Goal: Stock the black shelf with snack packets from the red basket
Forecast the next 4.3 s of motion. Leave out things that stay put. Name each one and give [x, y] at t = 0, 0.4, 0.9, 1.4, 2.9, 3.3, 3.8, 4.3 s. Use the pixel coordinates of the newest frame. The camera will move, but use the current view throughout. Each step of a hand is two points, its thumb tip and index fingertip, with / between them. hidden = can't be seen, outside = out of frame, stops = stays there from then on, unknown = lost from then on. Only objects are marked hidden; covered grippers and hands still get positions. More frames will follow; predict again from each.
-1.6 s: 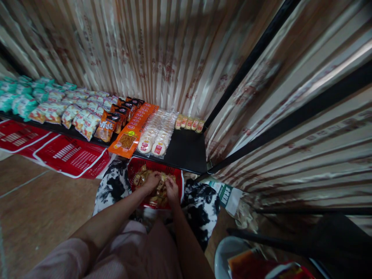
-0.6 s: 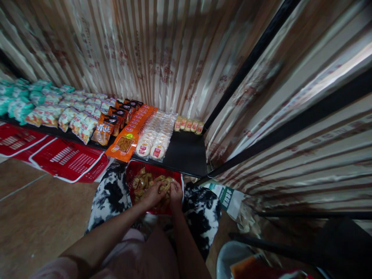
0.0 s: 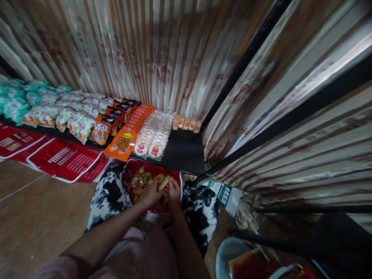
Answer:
small yellow snack packet with red label: [164, 184] [163, 181] [165, 179] [170, 176] [181, 150] [183, 145] [185, 137] [187, 129]
left hand: [163, 190]/[164, 185] [163, 187]/[163, 185] [163, 184]/[164, 181] [164, 182]/[167, 179] [174, 161]/[177, 157] [178, 154]/[179, 152] [182, 144]/[181, 142] [184, 138]/[185, 137]
right hand: [170, 179]/[168, 178] [168, 180]/[168, 178] [171, 179]/[169, 177] [170, 179]/[170, 176] [182, 158]/[182, 154] [184, 154]/[184, 149] [185, 145]/[186, 141] [187, 136]/[187, 134]

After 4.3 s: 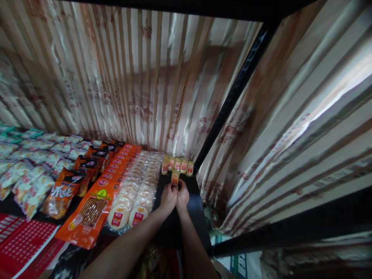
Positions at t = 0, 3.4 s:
small yellow snack packet with red label: [175, 180] [169, 173]
left hand: [174, 189]/[175, 185] [173, 224]/[176, 217]
right hand: [176, 185]/[177, 180] [173, 217]/[168, 211]

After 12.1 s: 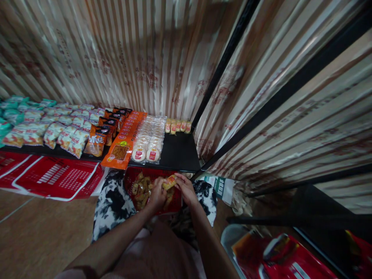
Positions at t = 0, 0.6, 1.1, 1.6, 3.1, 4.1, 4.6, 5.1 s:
small yellow snack packet with red label: [169, 183] [170, 179] [172, 175] [173, 169] [183, 145] [183, 133] [180, 131] [180, 130]
left hand: [163, 192]/[168, 184] [163, 188]/[169, 183] [165, 180]/[169, 175] [167, 168]/[172, 164] [181, 146]/[182, 145] unknown
right hand: [174, 177]/[175, 175] [174, 176]/[175, 171] [177, 174]/[176, 167] [177, 172]/[176, 168] [184, 148]/[184, 145] [182, 137]/[184, 134] [182, 134]/[183, 134] [181, 135]/[180, 134]

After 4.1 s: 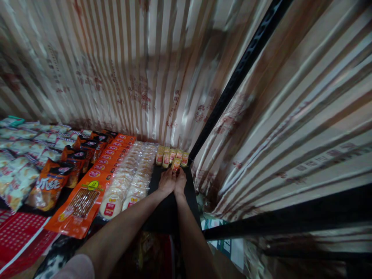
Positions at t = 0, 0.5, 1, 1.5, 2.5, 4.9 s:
right hand: [175, 173]/[177, 167] [175, 168]/[176, 168] [174, 170]/[173, 168] [175, 171]/[173, 169] [170, 198]/[167, 193] unknown

